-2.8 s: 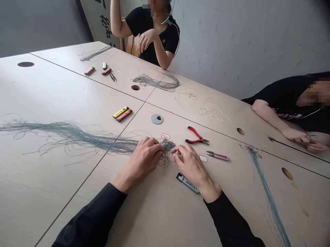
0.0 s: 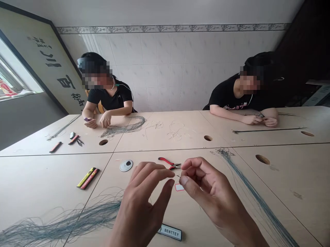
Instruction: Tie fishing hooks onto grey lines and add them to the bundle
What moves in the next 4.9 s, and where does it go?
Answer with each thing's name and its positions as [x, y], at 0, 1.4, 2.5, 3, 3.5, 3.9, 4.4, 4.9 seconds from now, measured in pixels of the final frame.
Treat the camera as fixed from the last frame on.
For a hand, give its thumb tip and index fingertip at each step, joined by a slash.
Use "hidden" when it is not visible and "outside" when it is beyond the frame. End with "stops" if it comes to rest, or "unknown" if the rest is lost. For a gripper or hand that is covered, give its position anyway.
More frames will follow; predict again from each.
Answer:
pink thread snips: [188, 180] [188, 180] [188, 180] [188, 180] [188, 180] [188, 180] [193, 172] [188, 156]
single grey line with fishing hook: [179, 176] [179, 178] [174, 178] [175, 176] [173, 173] [174, 172] [170, 174] [164, 170]
left hand: [170, 179]/[177, 179] [179, 173]/[179, 178] [177, 170]/[176, 184] [176, 168]/[177, 185] [173, 167]/[173, 182] [174, 167]/[173, 182] [169, 165]/[170, 180] [162, 162]/[163, 176]
right hand: [181, 173]/[179, 172] [179, 176]/[181, 188] [176, 175]/[175, 190] [179, 172]/[180, 189] [189, 164]/[186, 175] [187, 164]/[184, 173] [201, 174]/[200, 175] [190, 165]/[185, 160]

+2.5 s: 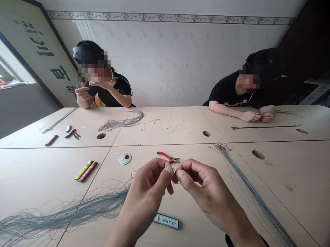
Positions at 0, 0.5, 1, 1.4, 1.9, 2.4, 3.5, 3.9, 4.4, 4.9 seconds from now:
pink thread snips: [186, 173] [186, 173] [186, 173] [186, 173] [191, 166] [187, 149] [181, 172] [180, 174] stops
single grey line with fishing hook: [174, 170] [175, 169] [173, 166] [173, 165] [169, 167] [163, 163] [171, 165] [173, 167] stops
left hand: [177, 163]/[175, 176] [175, 161]/[177, 177] [173, 159]/[173, 175] [174, 160]/[173, 174] [169, 157]/[169, 173] [162, 155]/[163, 169] [170, 159]/[171, 172] [171, 161]/[172, 176] [174, 163]/[175, 177] [174, 163]/[175, 177]
right hand: [175, 168]/[175, 182] [179, 165]/[179, 181] [189, 157]/[186, 168] [186, 157]/[183, 166] [198, 168]/[198, 169] [189, 158]/[184, 154] [184, 160]/[170, 179] [183, 162]/[175, 187] [183, 164]/[178, 191] [182, 164]/[177, 191]

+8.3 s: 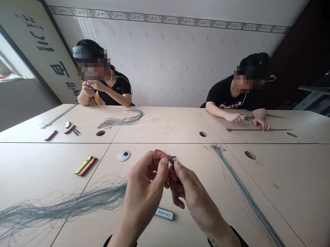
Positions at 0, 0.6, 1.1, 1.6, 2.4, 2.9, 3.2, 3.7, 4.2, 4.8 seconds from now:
pink thread snips: [173, 168] [173, 168] [173, 168] [173, 169] [189, 160] [190, 166] [187, 167] stops
single grey line with fishing hook: [170, 161] [170, 161] [170, 161] [170, 161] [171, 161] [173, 164] [173, 165] [174, 166] [174, 165] [159, 155]
left hand: [170, 157]/[170, 167] [170, 156]/[170, 167] [169, 156]/[169, 167] [169, 156]/[170, 168] [169, 156]/[171, 164] [170, 156]/[171, 165] [172, 157]/[172, 168] [173, 160]/[173, 171] [172, 159]/[171, 171] [157, 150]/[157, 159]
right hand: [175, 161]/[174, 184] [175, 160]/[172, 184] [175, 160]/[174, 186] [175, 160]/[170, 185] [183, 152]/[178, 166] [189, 169]/[189, 172] [192, 161]/[190, 159] [178, 167]/[177, 174] [180, 164]/[179, 174] [166, 191]/[171, 199]

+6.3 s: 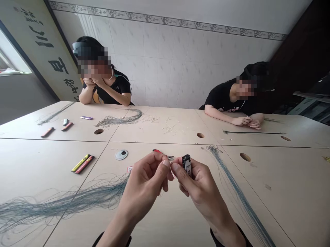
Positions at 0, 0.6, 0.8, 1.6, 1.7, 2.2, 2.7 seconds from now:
black and white BENTTEY lighter: [187, 167] [188, 167] [188, 167] [183, 174] [183, 174] stops
right hand: [173, 164]/[174, 178] [173, 163]/[176, 178] [173, 163]/[175, 178] [185, 154]/[181, 181] [181, 155]/[181, 182] [180, 162]/[183, 187] [180, 162]/[182, 188]

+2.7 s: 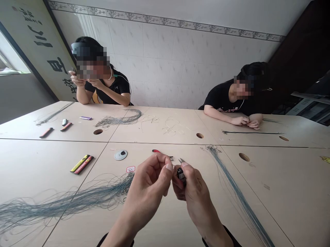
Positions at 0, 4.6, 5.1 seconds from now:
black and white BENTTEY lighter: [181, 176] hidden [160, 191]
left hand: [174, 160]/[171, 171] [161, 166]/[165, 165] [112, 189]/[118, 187]

